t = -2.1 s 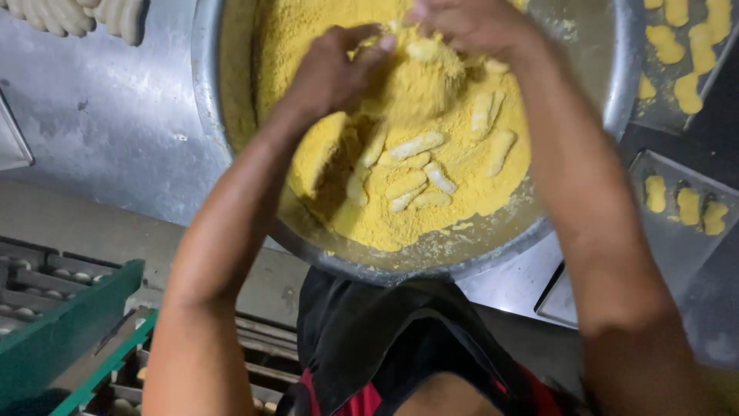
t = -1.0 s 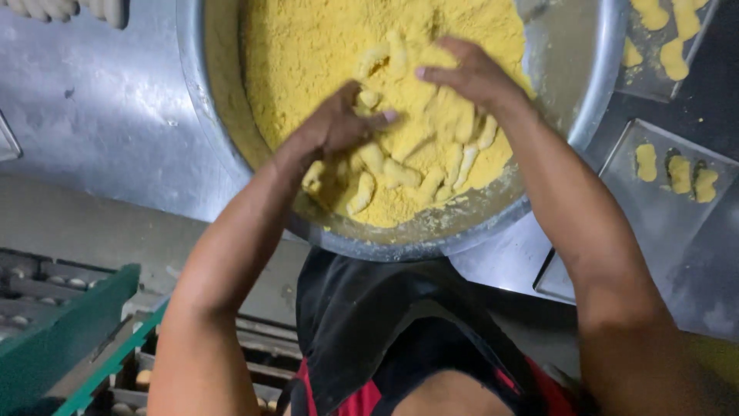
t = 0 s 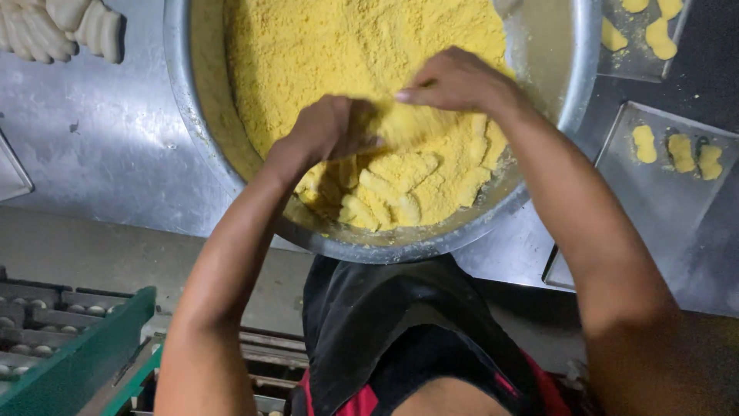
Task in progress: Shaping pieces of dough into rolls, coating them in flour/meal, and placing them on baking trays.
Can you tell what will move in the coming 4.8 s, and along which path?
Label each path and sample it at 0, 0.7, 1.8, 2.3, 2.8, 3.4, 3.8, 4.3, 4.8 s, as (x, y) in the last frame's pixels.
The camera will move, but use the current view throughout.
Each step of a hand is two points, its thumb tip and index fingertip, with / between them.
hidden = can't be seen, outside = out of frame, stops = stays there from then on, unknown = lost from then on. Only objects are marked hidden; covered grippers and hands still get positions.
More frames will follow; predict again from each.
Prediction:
bunch of small dough rolls: (398, 162) (423, 186) (425, 215) (425, 215) (425, 215) (425, 215) (425, 215) (425, 215) hidden
bunch of small dough rolls: hidden hidden (436, 38) (436, 38) (436, 38) (436, 38) (439, 40) (445, 108) (418, 128)
left hand: (371, 130)/(360, 100) (376, 191)/(386, 153) (264, 108)/(259, 121) (315, 74)/(317, 88) (317, 63)/(305, 81) (337, 35)/(325, 47) (371, 7)/(349, 6) (390, 83)/(367, 40) (348, 144)/(369, 100)
right hand: (410, 83)/(416, 67) (407, 163)/(405, 133) (454, 101)/(475, 93) (450, 88)/(448, 100) (496, 66)/(498, 74) (490, 39)/(523, 34) outside (467, 35)/(481, 18) (442, 132)/(442, 99)

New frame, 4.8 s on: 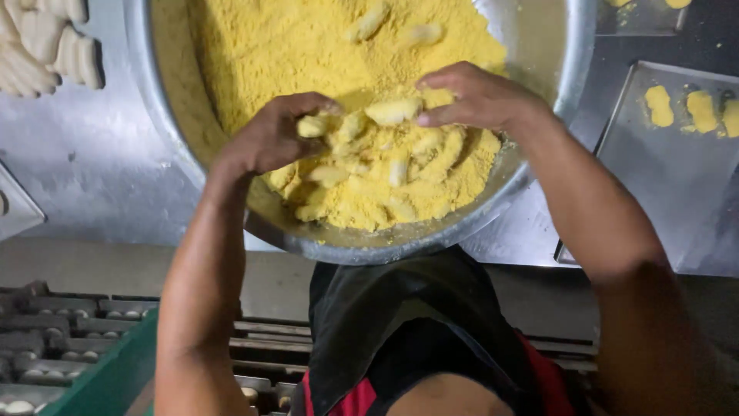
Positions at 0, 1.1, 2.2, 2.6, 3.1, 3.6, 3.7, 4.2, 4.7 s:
bunch of small dough rolls: (381, 133) (381, 124) (356, 147) (369, 148) (365, 178) stops
left hand: (325, 157)/(340, 109) (358, 100)/(367, 83) (354, 181)/(357, 135) (371, 173)/(368, 133) (352, 186)/(353, 161) (364, 201)/(355, 175) (362, 203)/(353, 177) (315, 195)/(301, 172) (299, 193)/(267, 166)
right hand: (419, 128)/(418, 93) (334, 13)/outside (386, 159)/(379, 132) (412, 153)/(407, 132) (399, 62)/(415, 23) (476, 140)/(484, 118) (478, 149)/(488, 133) (431, 148)/(442, 150) (421, 156)/(436, 145)

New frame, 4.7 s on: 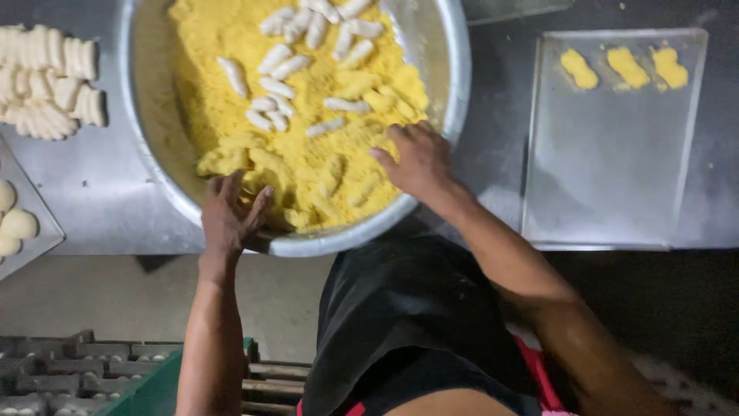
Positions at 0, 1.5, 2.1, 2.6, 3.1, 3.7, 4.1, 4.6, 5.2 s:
bunch of small dough rolls: (298, 58) (343, 73) (334, 87) (352, 84) (364, 91) (334, 77) (360, 105) (368, 99) (390, 120)
left hand: (266, 191)/(236, 167) (266, 52)/(262, 62) (307, 118)/(292, 103) (360, 92)/(353, 105) (364, 108)/(355, 122) (348, 81)/(349, 78) (321, 48)/(310, 42) (345, 114)/(334, 111) (395, 106)/(404, 106)
right hand: (373, 151)/(388, 141) (395, 68)/(412, 68) outside (347, 67)/(387, 58) (338, 74)/(390, 60) (349, 66)/(358, 52) (405, 97)/(414, 69) (355, 28)/(367, 1) (371, 97)/(381, 85)

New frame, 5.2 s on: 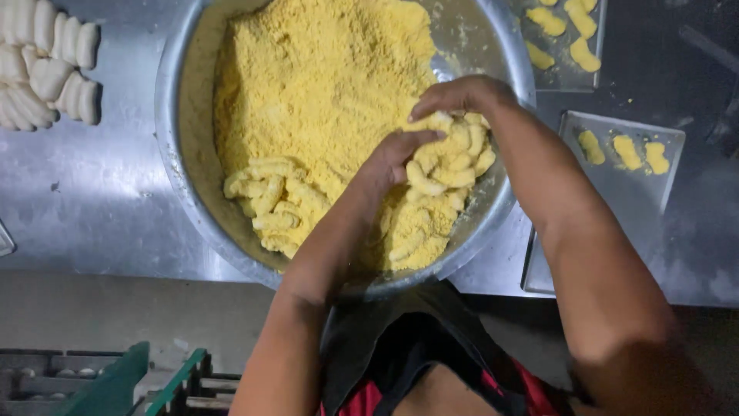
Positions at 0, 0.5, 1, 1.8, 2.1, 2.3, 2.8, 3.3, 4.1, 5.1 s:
bunch of small dough rolls: (448, 150) (446, 110) (465, 132) (465, 132) (465, 132) (465, 132) hidden hidden hidden hidden
bunch of small dough rolls: hidden hidden hidden hidden hidden hidden (356, 74) (356, 74) (356, 74) (377, 120)
left hand: (439, 135)/(442, 135) (422, 102)/(408, 73) (399, 85)/(404, 98) (391, 93)/(387, 85) (401, 104)/(405, 85) (398, 103)/(399, 93) (401, 93)/(389, 70) (342, 128)/(327, 109) (299, 29)/(295, 51) (340, 127)/(325, 146)
right hand: (411, 123)/(415, 111) (437, 88)/(446, 51) (417, 87)/(399, 83) (392, 107)/(365, 103) (407, 89)/(379, 85) (416, 92)/(385, 84) (409, 90)/(386, 88) (383, 95)/(381, 96) (322, 10)/(345, 9) (382, 59)/(406, 40)

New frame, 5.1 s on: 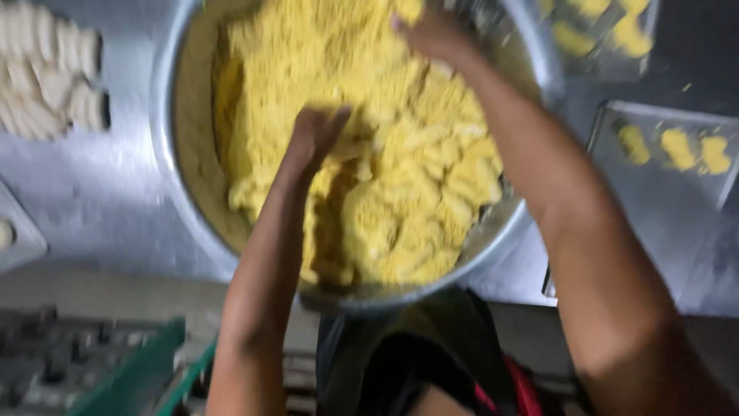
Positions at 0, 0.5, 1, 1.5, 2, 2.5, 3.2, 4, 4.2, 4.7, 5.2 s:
bunch of small dough rolls: (393, 110) (378, 90) (364, 117) (379, 124) (381, 123) (378, 130) (447, 132) (421, 96) stops
left hand: (350, 111)/(334, 131) (352, 85)/(353, 110) (287, 84)/(280, 96) (315, 79)/(314, 92) (349, 84)/(343, 90) (331, 105)/(320, 93) (424, 139)/(408, 100) (399, 157)/(394, 156) (397, 162)/(394, 159) (385, 199)/(384, 188) (377, 200)/(377, 187)
right hand: (397, 29)/(424, 4) (357, 43)/(367, 51) (385, 16)/(408, 31) (352, 46)/(376, 76) (353, 47)/(380, 77) (352, 72)/(373, 68) (427, 92)/(440, 89) (459, 119)/(465, 100) (461, 117)/(468, 98) (476, 131)/(480, 115) (475, 135)/(479, 115)

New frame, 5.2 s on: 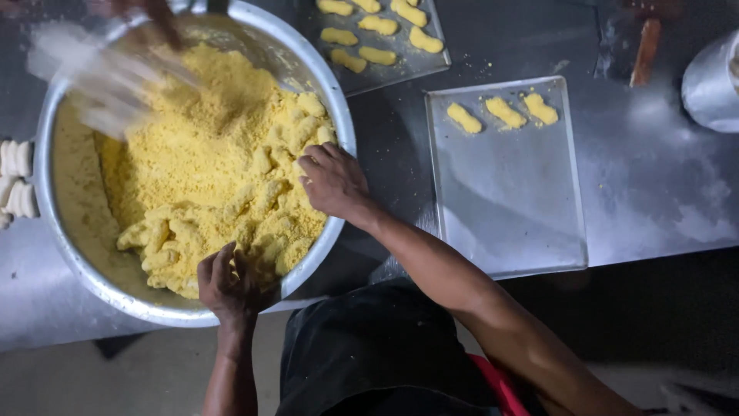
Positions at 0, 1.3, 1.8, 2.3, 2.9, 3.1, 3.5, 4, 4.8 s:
bunch of small dough rolls: (98, 75) (98, 75) (153, 166) (148, 162) (177, 153) (170, 162) (130, 152) (146, 166) (41, 195)
left hand: (239, 255)/(232, 245) (153, 112)/(145, 124) (185, 136)/(193, 169) (183, 117)/(185, 148) (181, 143)/(202, 178) (217, 152)/(238, 183) (125, 149)/(141, 153) (229, 149)/(233, 164) (109, 156)/(114, 143)

